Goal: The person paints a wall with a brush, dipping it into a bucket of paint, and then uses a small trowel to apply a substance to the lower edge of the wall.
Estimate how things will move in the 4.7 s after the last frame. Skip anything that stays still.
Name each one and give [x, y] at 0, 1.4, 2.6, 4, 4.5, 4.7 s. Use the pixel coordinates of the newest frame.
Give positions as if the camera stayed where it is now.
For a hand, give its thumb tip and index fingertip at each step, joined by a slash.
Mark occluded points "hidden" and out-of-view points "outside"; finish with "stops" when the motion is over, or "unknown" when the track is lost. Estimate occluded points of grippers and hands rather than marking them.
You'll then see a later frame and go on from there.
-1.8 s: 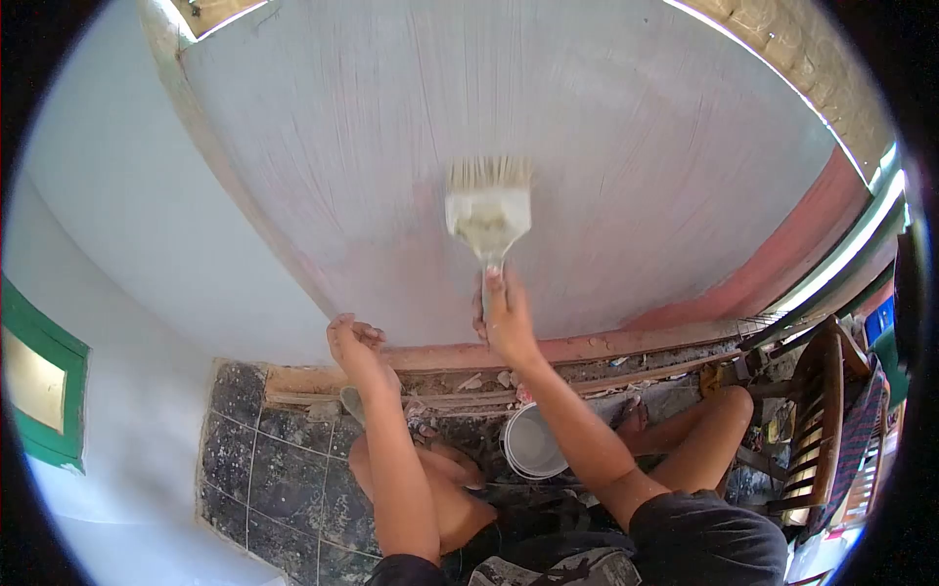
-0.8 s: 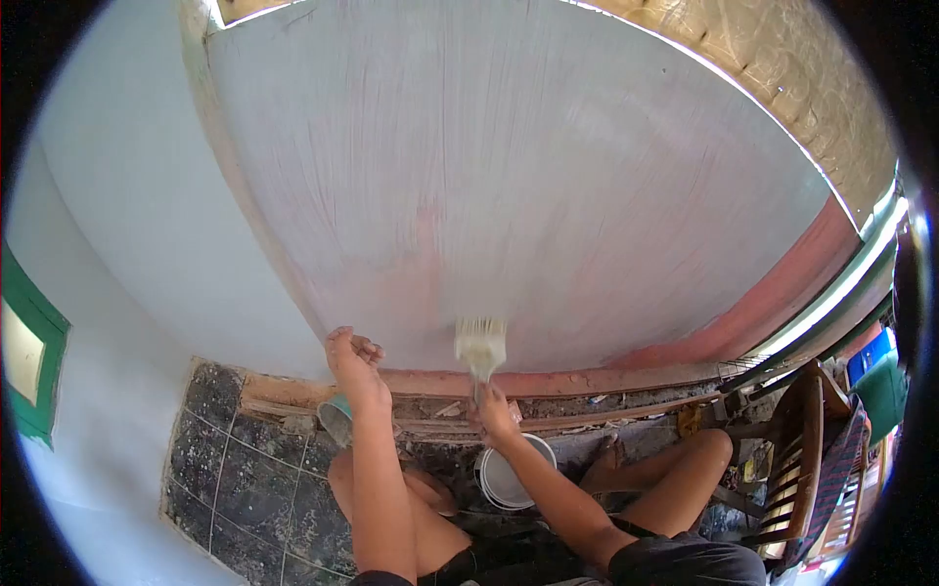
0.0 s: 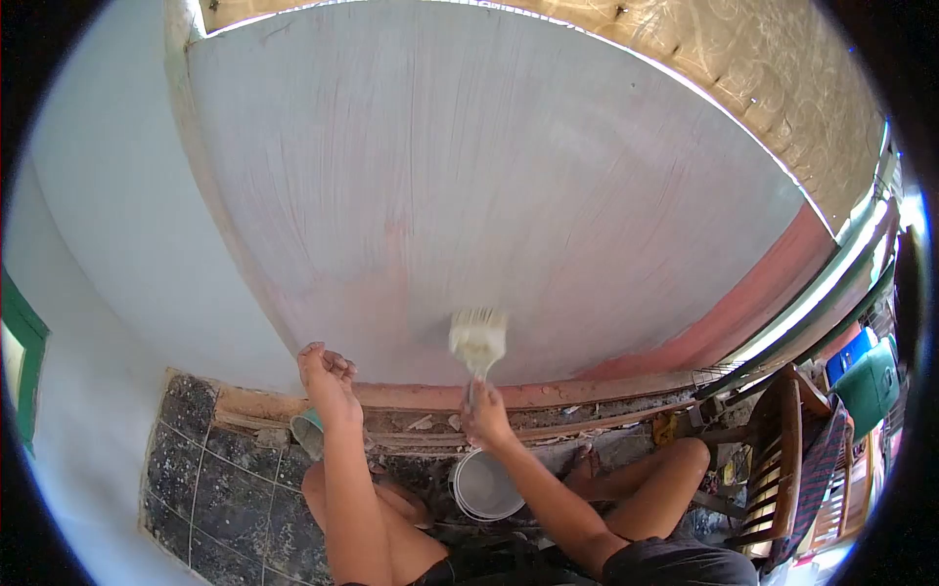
wide white paintbrush: [478, 349] [645, 204] [719, 198] [573, 376] [765, 190] [640, 268]
left hand: [318, 345]/[320, 347] [340, 346]/[342, 345] [368, 336]/[377, 334] [370, 340]/[380, 344] [390, 339]/[398, 341] [392, 339]/[401, 341]
right hand: [479, 379]/[468, 393] [684, 250]/[659, 263] [716, 243]/[695, 255] [577, 393]/[573, 402] [767, 238]/[753, 253] [637, 315]/[636, 332]

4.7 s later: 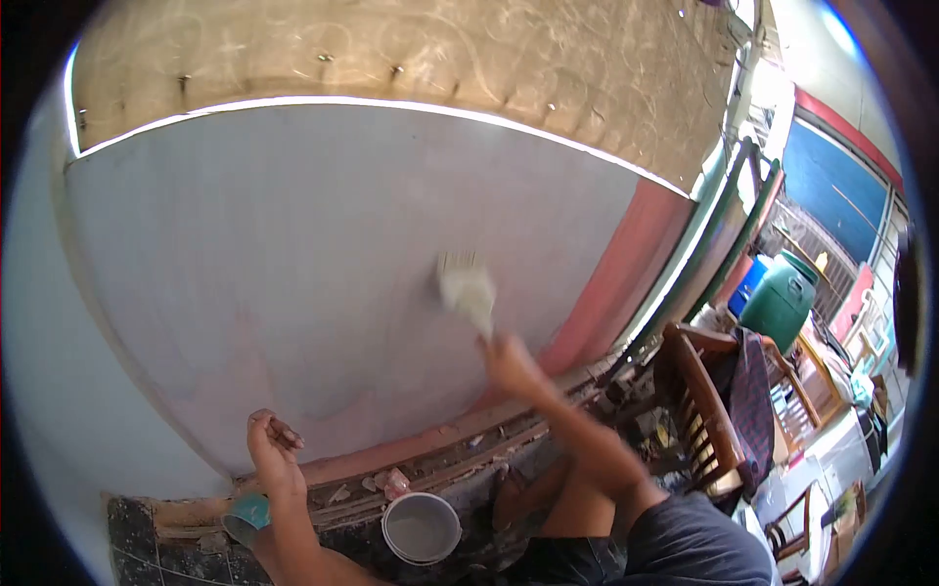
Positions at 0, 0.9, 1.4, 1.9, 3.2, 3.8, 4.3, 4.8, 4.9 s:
wide white paintbrush: [471, 296] [434, 385] [458, 236] [465, 232] [380, 411] [375, 420] [430, 292] [459, 228] [458, 226]
left hand: [262, 417]/[270, 417] [249, 424]/[260, 427] [254, 422]/[263, 423] [472, 567]/[594, 585] [473, 568]/[449, 578] [440, 552]/[431, 547] [443, 541]/[435, 536] [449, 559]/[437, 554] [447, 547]/[436, 538]
right hand: [479, 339]/[487, 353] [450, 406]/[455, 412] [453, 283]/[457, 291] [465, 292]/[466, 318] [391, 440]/[392, 448] [384, 443]/[389, 453] [429, 332]/[424, 350] [462, 274]/[458, 302] [460, 270]/[457, 295]

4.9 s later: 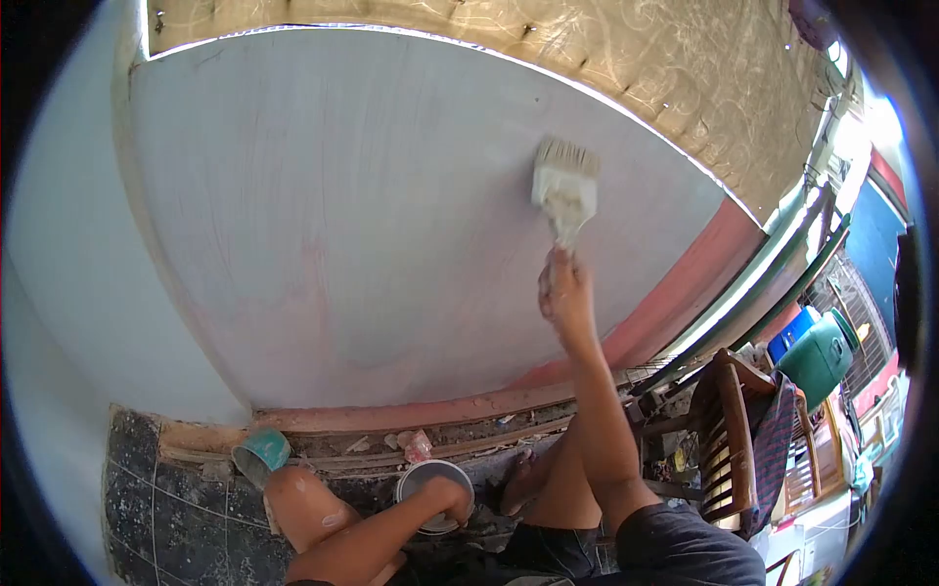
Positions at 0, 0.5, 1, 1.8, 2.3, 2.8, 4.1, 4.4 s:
wide white paintbrush: [565, 201] [524, 312] [499, 374] [620, 227] [513, 399] [456, 487] [427, 492] [442, 491]
left hand: [460, 523]/[451, 511] [465, 531]/[451, 514] [468, 516]/[453, 502] [480, 511]/[467, 500] outside [719, 541]/[716, 527] [377, 434]/[365, 415] [367, 434]/[356, 418]
right hand: [559, 245]/[549, 271] [535, 352]/[525, 371] [504, 395]/[501, 408] [625, 263]/[615, 288] [534, 419]/[537, 410] [480, 481]/[481, 474] [451, 493]/[448, 492] [459, 481]/[459, 473]

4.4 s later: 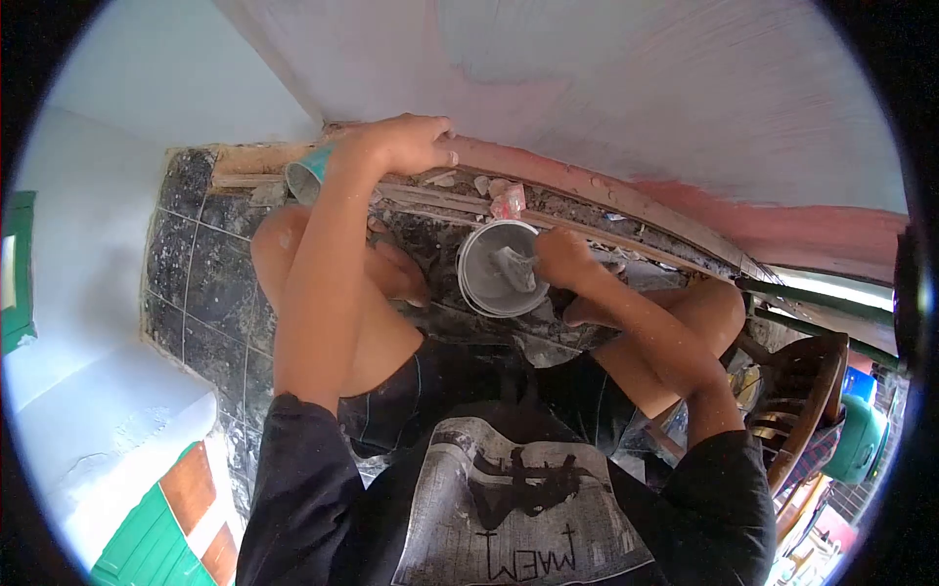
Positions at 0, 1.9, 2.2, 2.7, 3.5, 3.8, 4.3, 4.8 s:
wide white paintbrush: [518, 268] hidden hidden hidden [540, 288] [547, 287] [547, 293] [554, 285]

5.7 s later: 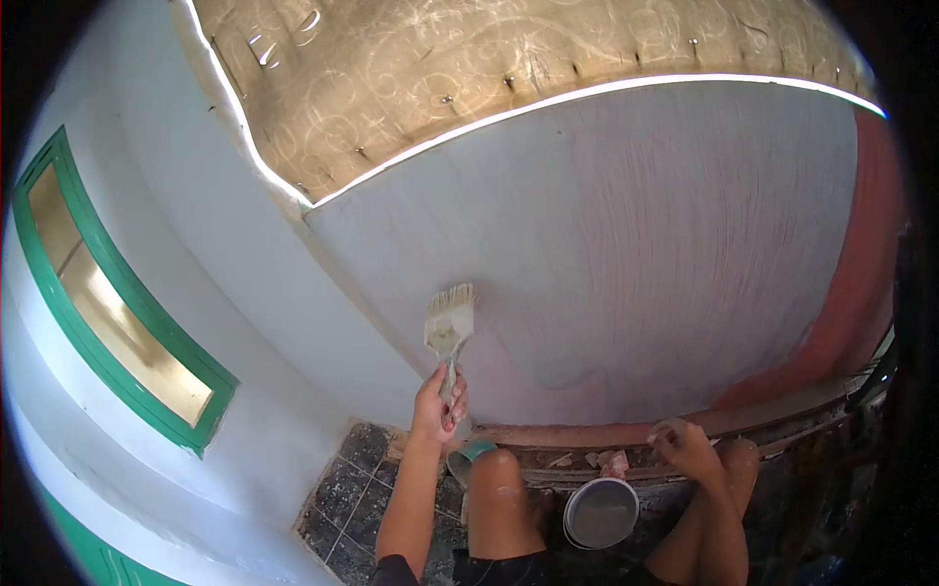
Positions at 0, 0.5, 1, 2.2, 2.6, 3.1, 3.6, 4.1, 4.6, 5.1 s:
wide white paintbrush: [449, 328] [493, 396] [411, 271] [488, 365] [453, 362] [451, 361] [421, 345] [365, 258] [348, 243] [373, 291]
left hand: [441, 365]/[459, 372] [482, 410]/[492, 417] [402, 319]/[421, 322] [473, 395]/[485, 401] [429, 376]/[438, 387] [445, 385]/[456, 399] [396, 357]/[402, 372] [351, 291]/[365, 306] [334, 271]/[349, 286] [367, 322]/[381, 338]

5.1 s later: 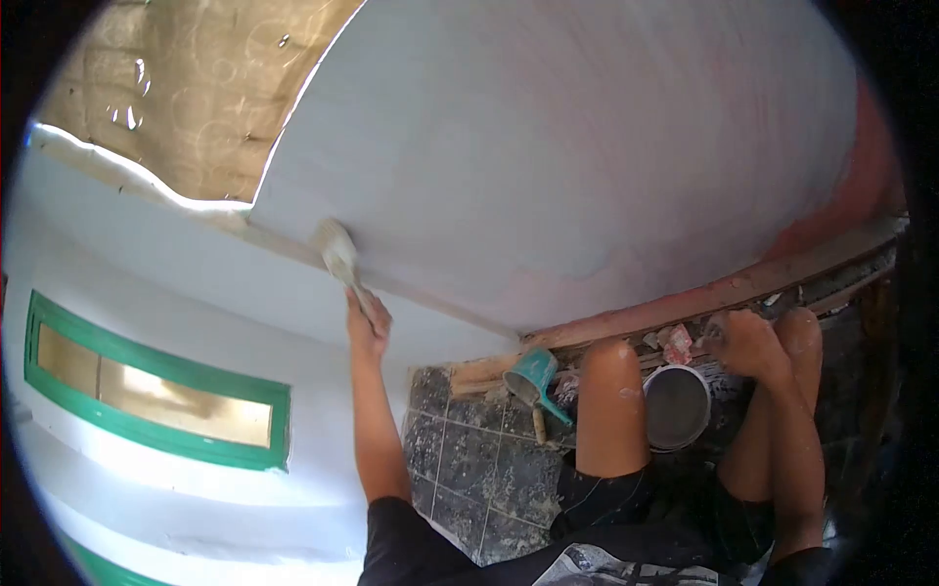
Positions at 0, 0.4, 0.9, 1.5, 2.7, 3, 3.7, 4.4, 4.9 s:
wide white paintbrush: [340, 256] [513, 349] [259, 253] [494, 319] [518, 335] [390, 235] [481, 277] [282, 216] [509, 284]
left hand: [348, 290]/[369, 300] [497, 360]/[503, 367] [257, 289]/[274, 294] [487, 344]/[498, 355] [498, 344]/[508, 356] [356, 271]/[370, 290] [480, 323]/[484, 320] [287, 265]/[309, 263] [513, 315]/[529, 328]
right hand: [710, 343]/[720, 331] [700, 353]/[712, 339] [696, 356]/[707, 340] [719, 361]/[728, 345] [730, 367]/[735, 344] [723, 365]/[728, 344] [709, 368]/[715, 357] [716, 368]/[719, 359] [716, 363]/[721, 344]

